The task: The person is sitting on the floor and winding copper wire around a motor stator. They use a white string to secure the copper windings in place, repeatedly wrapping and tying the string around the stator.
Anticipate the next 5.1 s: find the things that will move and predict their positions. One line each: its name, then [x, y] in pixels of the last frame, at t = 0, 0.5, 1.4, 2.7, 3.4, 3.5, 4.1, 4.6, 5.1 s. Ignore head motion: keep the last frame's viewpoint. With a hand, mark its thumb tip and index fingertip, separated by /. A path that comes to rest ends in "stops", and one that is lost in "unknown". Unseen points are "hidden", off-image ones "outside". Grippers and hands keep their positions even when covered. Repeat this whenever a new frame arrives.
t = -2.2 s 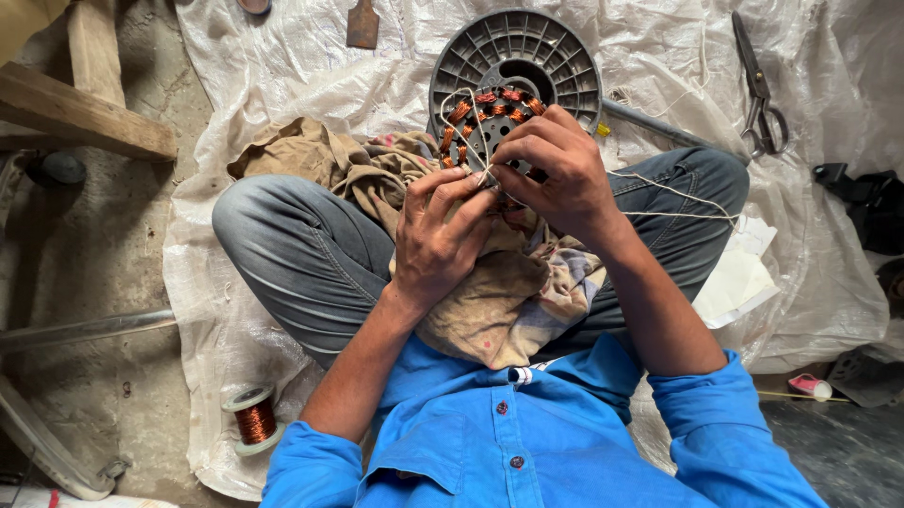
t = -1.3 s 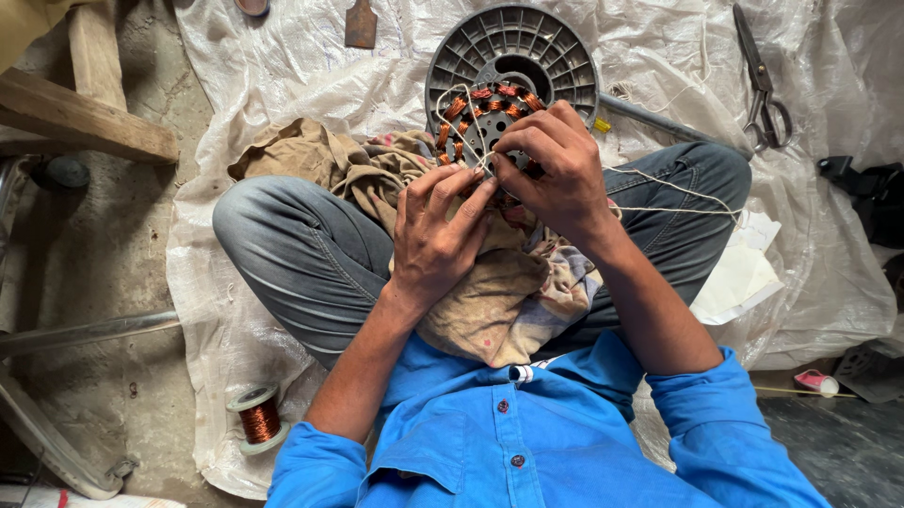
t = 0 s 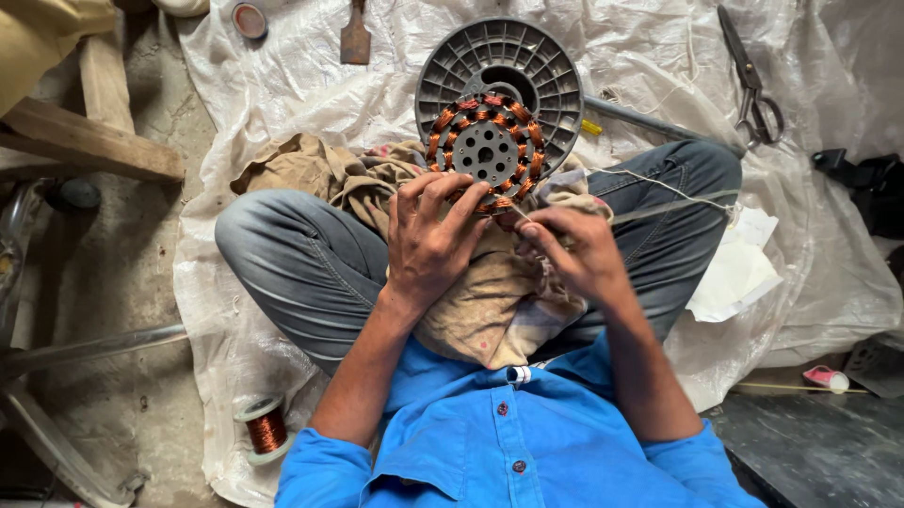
white string: [650, 209] [637, 230] [582, 232] [551, 260] [495, 299] [496, 296] [493, 301] stops
left hand: [485, 222]/[487, 183] [474, 225]/[479, 189] [484, 256]/[491, 241] [368, 332]/[370, 331] [500, 237]/[500, 222] [484, 235]/[481, 226] [488, 251]/[488, 241] [479, 257]/[483, 248] [492, 244]/[471, 236]
right hand: [526, 230]/[528, 213] [490, 262]/[480, 245] [624, 220]/[621, 218] [841, 153]/[836, 142] [523, 234]/[528, 213] [547, 229]/[548, 214] [502, 261]/[503, 242] [520, 252]/[524, 238] [525, 182]/[533, 181]

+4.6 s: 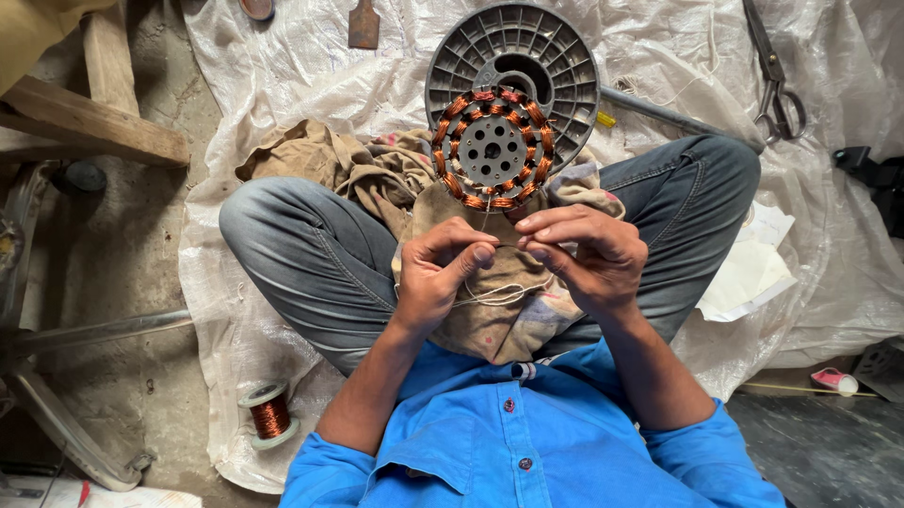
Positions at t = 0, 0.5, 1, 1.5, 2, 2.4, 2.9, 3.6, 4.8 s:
white string: [499, 294] [500, 298] [492, 294] [493, 289] [495, 290] [422, 266] [488, 204] [516, 196] [608, 189]
left hand: [491, 252]/[495, 242] [504, 238]/[482, 229] [484, 237]/[476, 228] [475, 223]/[457, 201] [484, 228]/[479, 216] [519, 317]/[523, 308] [479, 297]/[495, 302] [446, 292]/[476, 276] [482, 150]/[487, 136]
right hand: [533, 247]/[538, 234] [540, 175]/[549, 174] [525, 164]/[531, 161] [504, 158]/[513, 152] [494, 218]/[498, 193] [496, 355]/[490, 336] [743, 201]/[718, 198] [698, 196]/[688, 203] [495, 216]/[504, 209]

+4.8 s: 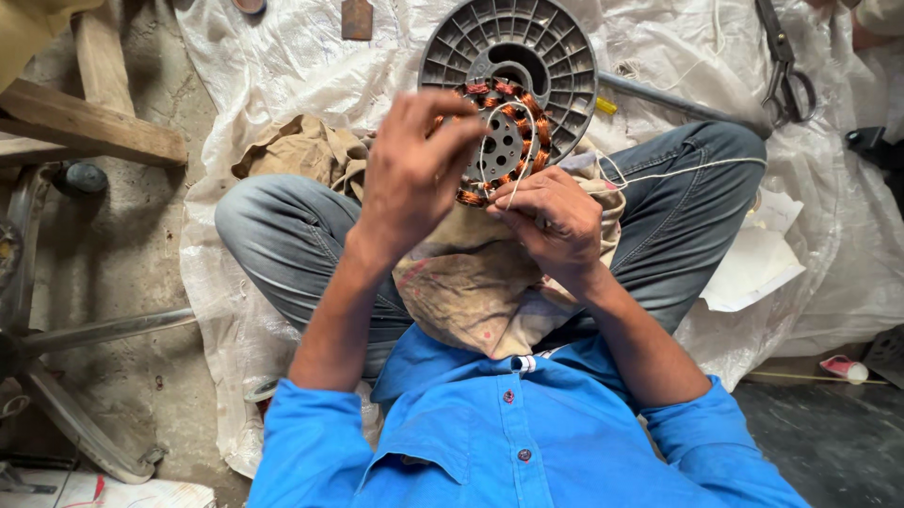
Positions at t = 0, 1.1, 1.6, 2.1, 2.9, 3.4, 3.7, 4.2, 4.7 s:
white string: [607, 181] [615, 183] [563, 195] [635, 178] [643, 208] [644, 213] [644, 212] [652, 220] [657, 216]
left hand: [478, 143]/[482, 129] [478, 206]/[479, 181] [478, 204]/[483, 173] [478, 202]/[481, 174] [480, 213]/[490, 183] [471, 213]/[482, 183] [469, 205]/[482, 177] [473, 197]/[492, 168] [488, 216]/[433, 119]
right hand: [493, 210]/[501, 203] [483, 161]/[499, 156] [521, 165]/[539, 151] [765, 177]/[761, 174] [514, 236]/[506, 217] [500, 253]/[490, 235] [508, 263]/[500, 247] [507, 280]/[498, 265] [506, 288]/[497, 272]

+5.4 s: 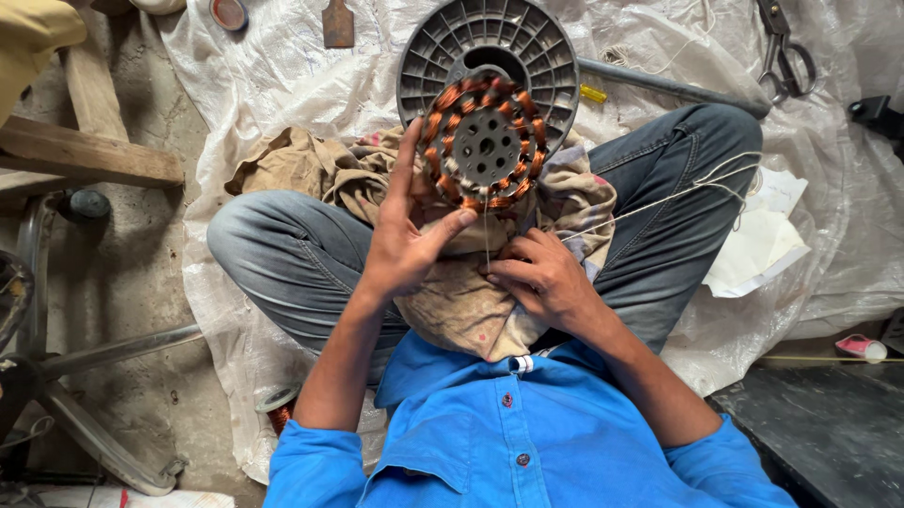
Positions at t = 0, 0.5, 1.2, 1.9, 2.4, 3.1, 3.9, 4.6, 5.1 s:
copper-wound motor stator: [486, 144] [489, 132] [509, 186] [494, 145] [491, 177] stops
large grey ribbed plastic spool: [487, 76] [492, 74] [512, 119] [492, 91] [488, 126] [490, 126] [488, 119] stops
white string: [644, 207] [651, 209] [655, 207] [691, 178] [691, 178] [632, 346] [609, 330] [543, 332] [522, 292]
left hand: [471, 213]/[413, 118] [449, 174]/[400, 121] [458, 213]/[466, 205] [440, 170]/[452, 172] [441, 206]/[449, 190] [446, 213]/[461, 205] [534, 329]/[509, 286] [524, 358]/[517, 302] [505, 327]/[519, 320]
right hand: [499, 284]/[490, 268] [498, 281]/[489, 266] [498, 286]/[491, 269] [519, 108]/[522, 95] [518, 124]/[517, 116] [642, 360]/[628, 340] [601, 456]/[582, 431] [749, 234]/[729, 226] [592, 304]/[586, 228]

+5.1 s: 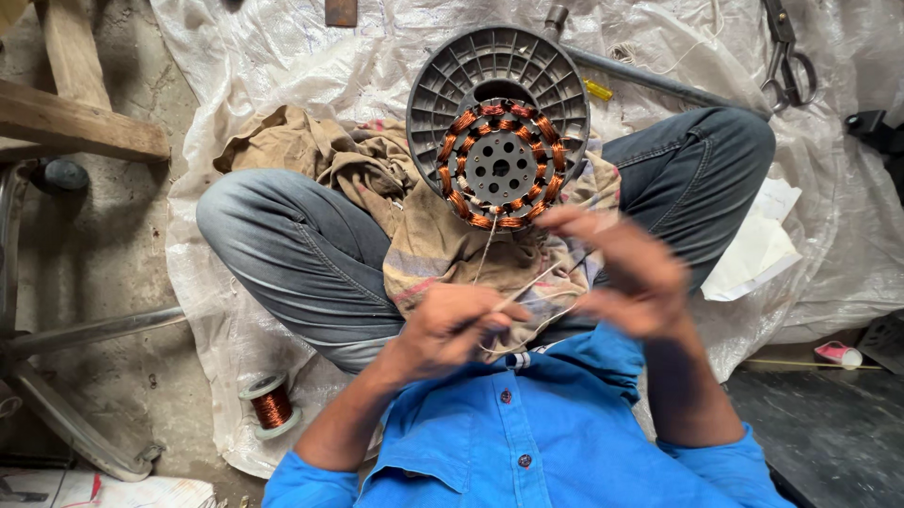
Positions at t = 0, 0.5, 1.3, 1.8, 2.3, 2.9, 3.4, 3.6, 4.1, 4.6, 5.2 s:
white string: [525, 289] [474, 286] [593, 314] [518, 327] [500, 306] [502, 307] [506, 311] [505, 307] [506, 307] [479, 274] [496, 225]
left hand: [503, 324]/[517, 317] [385, 324]/[389, 324] [491, 385]/[476, 376] [469, 354]/[480, 327] [497, 262]/[500, 240] [502, 248]/[482, 241] [497, 246]/[486, 246] [487, 238]/[476, 240] [488, 235]/[483, 213] [519, 267]/[514, 249] [503, 312]/[520, 312]
right hand: [592, 303]/[591, 226] [894, 210]/[885, 209] [871, 187]/[855, 198] [716, 195]/[705, 187] [535, 247]/[538, 225] [548, 211]/[557, 203] [546, 176]/[552, 170] [538, 173]/[541, 166] [512, 173]/[515, 160] [491, 343]/[475, 322] [665, 232]/[652, 236]

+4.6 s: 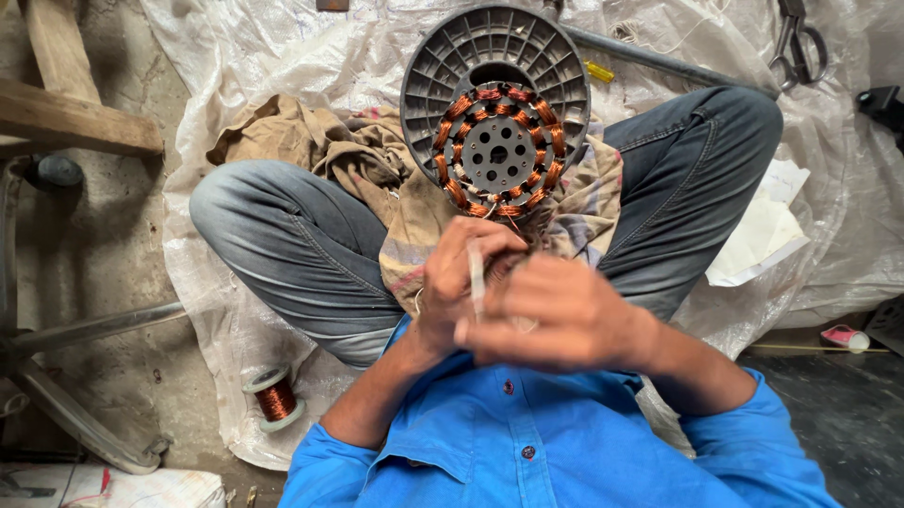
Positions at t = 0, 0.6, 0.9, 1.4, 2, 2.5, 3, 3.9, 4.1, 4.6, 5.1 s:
white string: [477, 268] [494, 216] [542, 204] [555, 210] [576, 193] [661, 176] [652, 176] [681, 158] [645, 207] [634, 174] [663, 209]
left hand: [520, 258]/[515, 240] [503, 305]/[521, 304] [440, 260]/[469, 268] [454, 344]/[487, 310] [467, 266]/[492, 252] [514, 163]/[515, 135] [502, 221]/[500, 195] [512, 233]/[508, 189] [509, 231]/[508, 191] [501, 233]/[501, 196] [484, 180]/[518, 154]
right hand: [491, 337]/[474, 316] [671, 220]/[657, 225] outside/[885, 146] unknown

